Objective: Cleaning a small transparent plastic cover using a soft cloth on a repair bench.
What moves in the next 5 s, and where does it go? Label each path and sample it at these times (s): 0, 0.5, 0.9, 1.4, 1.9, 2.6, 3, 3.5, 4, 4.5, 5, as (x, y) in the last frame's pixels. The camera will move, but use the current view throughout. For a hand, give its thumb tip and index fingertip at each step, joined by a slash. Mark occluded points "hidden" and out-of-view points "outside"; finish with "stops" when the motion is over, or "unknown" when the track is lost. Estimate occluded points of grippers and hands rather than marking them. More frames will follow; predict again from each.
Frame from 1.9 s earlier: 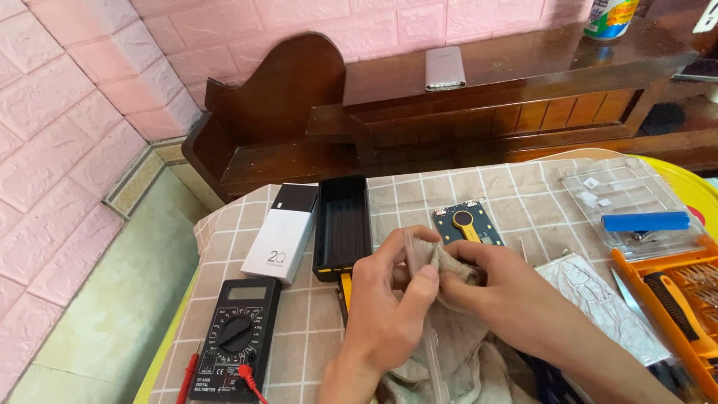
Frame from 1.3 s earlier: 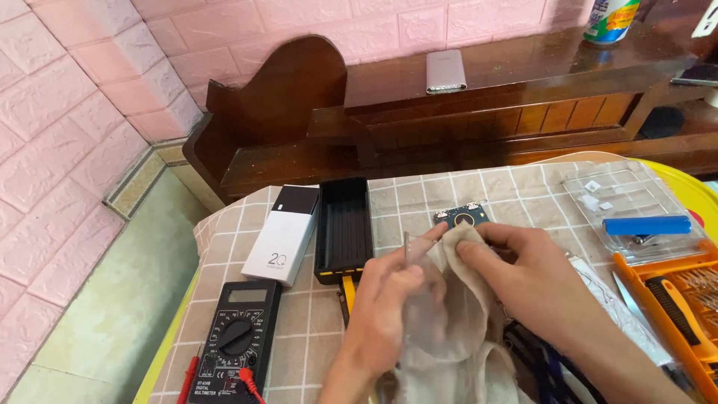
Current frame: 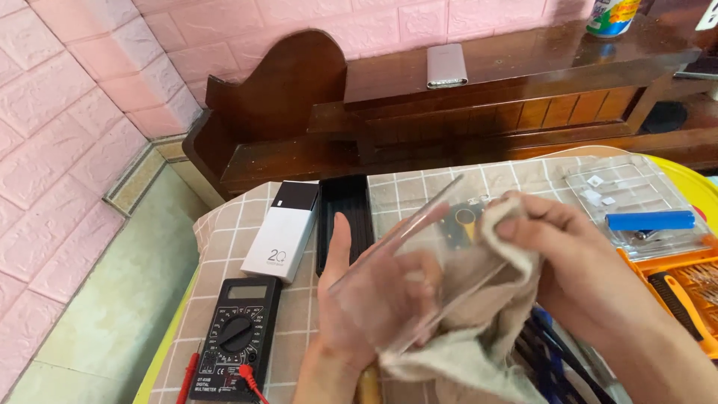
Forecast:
transparent plastic cover: (413, 269) (406, 231) (363, 257) (368, 262) (367, 259) (371, 260) (367, 256) (375, 260) (385, 255) (381, 251) (394, 257)
beige cloth: (482, 314) (473, 313) (453, 333) (454, 323) (446, 335) (456, 325) (446, 336) (452, 324) (449, 330) (452, 312) (452, 325)
left hand: (340, 215)/(446, 207) (364, 230)/(398, 204) (340, 233)/(387, 218) (370, 239)/(401, 225) (338, 231)/(391, 225) (370, 248)/(403, 228) (358, 238)/(396, 225) (378, 255)/(408, 233) (396, 250)/(411, 222) (391, 252)/(400, 214) (406, 257)/(423, 224)
right hand: (496, 230)/(494, 230) (476, 227)/(464, 235) (435, 275)/(428, 293) (445, 248)/(440, 274) (433, 293)/(413, 291) (437, 253)/(440, 289) (425, 295)/(412, 294) (438, 252)/(435, 269) (431, 275)/(427, 279) (441, 250)/(421, 258) (433, 270)/(417, 269)

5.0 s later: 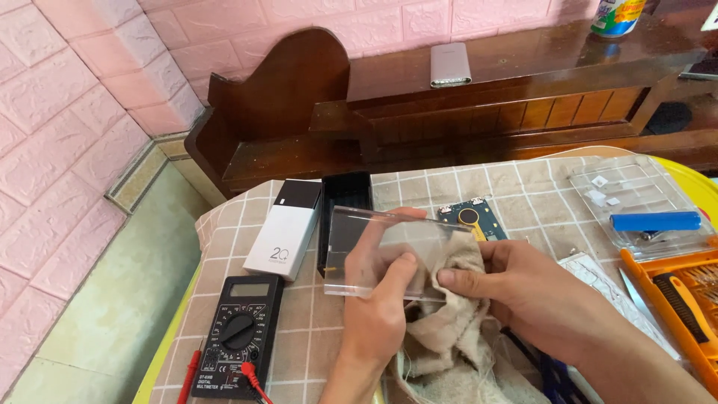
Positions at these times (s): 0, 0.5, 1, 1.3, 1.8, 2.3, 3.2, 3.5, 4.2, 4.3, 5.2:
transparent plastic cover: (396, 257) (399, 255) (408, 258) (410, 264) (395, 251) (405, 257) (413, 259) (407, 260) (387, 243) (385, 245) (380, 246)
beige cloth: (454, 325) (456, 327) (461, 321) (463, 322) (456, 325) (461, 328) (460, 316) (456, 326) (449, 316) (449, 312) (450, 319)
left hand: (409, 257)/(426, 224) (409, 258)/(429, 227) (426, 262)/(438, 225) (425, 266)/(445, 231) (408, 255)/(424, 222) (421, 261)/(438, 225) (426, 265)/(446, 228) (429, 266)/(451, 239) (395, 243)/(391, 216) (396, 246)/(394, 218) (382, 245)/(380, 221)
right hand: (435, 271)/(419, 269) (443, 284)/(431, 280) (451, 251)/(439, 249) (449, 250)/(433, 245) (434, 277)/(417, 277) (439, 289)/(424, 278) (452, 240)/(440, 241) (440, 273)/(429, 259) (446, 240)/(444, 289) (454, 230)/(449, 267) (437, 250)/(459, 291)

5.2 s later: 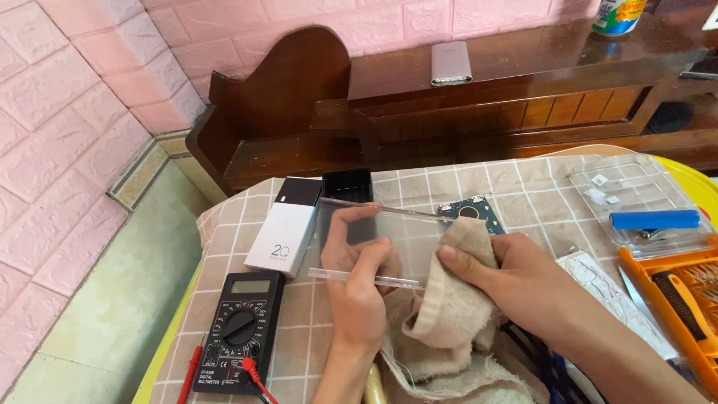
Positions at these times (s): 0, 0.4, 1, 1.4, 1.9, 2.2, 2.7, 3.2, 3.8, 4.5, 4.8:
transparent plastic cover: (381, 244) (389, 250) (395, 253) (400, 249) (398, 253) (400, 249) (405, 247) (406, 246) (406, 244) (385, 243) (407, 241)
beige cloth: (451, 316) (458, 319) (454, 324) (455, 313) (448, 320) (452, 317) (460, 309) (459, 318) (459, 314) (452, 316) (464, 304)
left hand: (383, 242)/(381, 218) (399, 250)/(400, 226) (406, 255)/(410, 233) (418, 249)/(417, 225) (413, 257)/(421, 237) (416, 252)/(422, 227) (422, 247)/(425, 226) (427, 248)/(426, 223) (422, 243)/(422, 223) (400, 240)/(409, 224) (407, 235)/(428, 211)
right hand: (438, 248)/(460, 289) (438, 265)/(436, 258) (428, 274)/(436, 276) (453, 242)/(450, 240) (441, 254)/(432, 240) (432, 260)/(429, 251) (448, 240)/(438, 240) (428, 266)/(429, 258) (436, 276)/(431, 255) (441, 277)/(429, 253) (476, 211)/(463, 233)

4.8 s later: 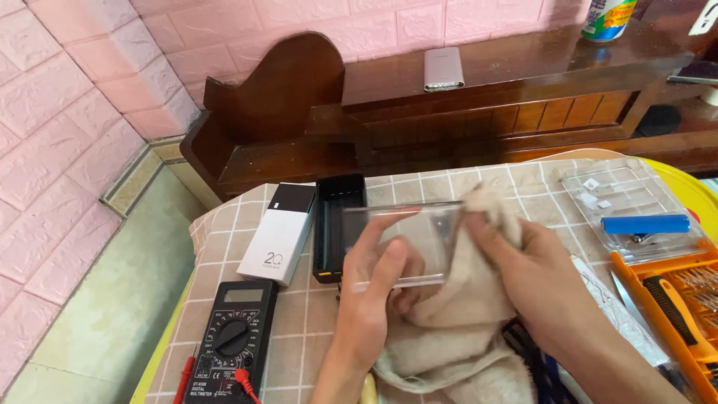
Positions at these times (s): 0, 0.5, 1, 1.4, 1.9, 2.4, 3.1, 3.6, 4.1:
transparent plastic cover: (402, 247) (414, 286) (421, 286) (420, 268) (420, 267) (417, 266) (415, 262) (421, 260) (431, 254)
beige cloth: (460, 309) (487, 308) (482, 309) (478, 311) (476, 304) (469, 310) (455, 308) (457, 306) (461, 307)
left hand: (402, 241)/(423, 217) (375, 233)/(433, 252) (402, 241)/(423, 267) (340, 224)/(443, 223) (385, 230)/(435, 233) (374, 231)/(423, 230) (378, 237)/(419, 232) (400, 234)/(439, 227) (414, 241)/(456, 214)
right hand: (470, 215)/(458, 237) (473, 224)/(459, 234) (455, 263)/(452, 236) (484, 208)/(490, 260) (478, 210)/(502, 261) (440, 273)/(432, 262) (434, 276)/(417, 248) (438, 243)/(427, 238) (445, 236)/(434, 228)

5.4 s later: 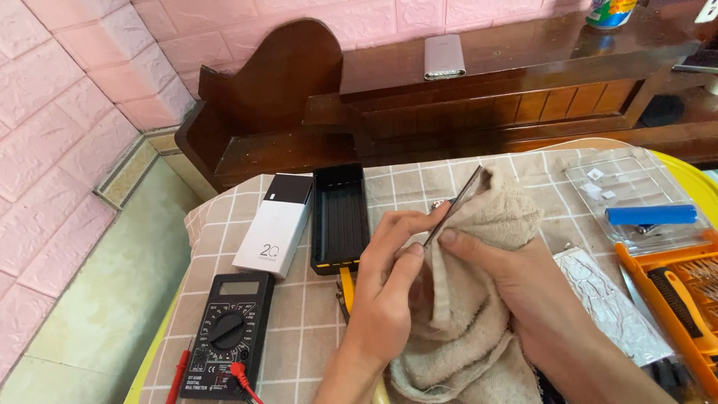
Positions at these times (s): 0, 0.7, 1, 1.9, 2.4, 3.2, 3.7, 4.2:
transparent plastic cover: (439, 232) (438, 231) (432, 230) (419, 254) (416, 257) (415, 251) (434, 228) (434, 222)
left hand: (415, 248)/(448, 211) (421, 250)/(450, 210) (445, 249)/(459, 230) (396, 223)/(428, 229) (394, 228)/(420, 222) (394, 222)/(432, 225) (428, 231)/(445, 263) (422, 230)/(430, 190)
right hand: (440, 234)/(434, 216) (442, 236)/(440, 217) (446, 248)/(433, 233) (459, 254)/(471, 275) (444, 258)/(473, 285) (442, 260)/(437, 257) (427, 270)/(420, 229) (423, 258)/(411, 232)

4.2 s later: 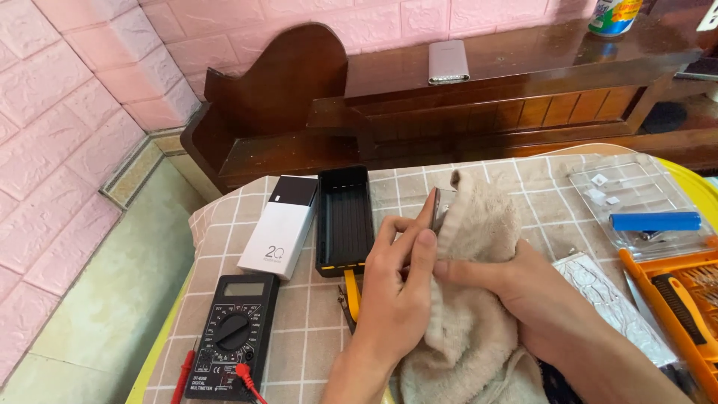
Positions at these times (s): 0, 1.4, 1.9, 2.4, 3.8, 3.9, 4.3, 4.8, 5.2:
transparent plastic cover: (439, 224) (415, 267) (413, 266) (417, 266) (413, 283) (413, 286) (413, 288) (433, 282) (403, 244)
beige cloth: (471, 303) (466, 310) (465, 308) (467, 308) (467, 311) (465, 311) (465, 311) (488, 297) (479, 305)
left hand: (427, 232)/(435, 192) (412, 226)/(416, 194) (405, 224)/(411, 193) (416, 225)/(429, 198) (418, 240)/(430, 201) (420, 244)/(438, 206) (429, 249)/(451, 211) (429, 244)/(434, 203) (380, 229)/(341, 184)
right hand: (428, 260)/(415, 233) (451, 252)/(434, 250) (448, 247)/(443, 263) (436, 256)/(438, 252) (449, 249)/(448, 229) (452, 240)/(453, 237) (452, 237)/(449, 230) (512, 191)/(483, 223) (500, 211)/(455, 217)

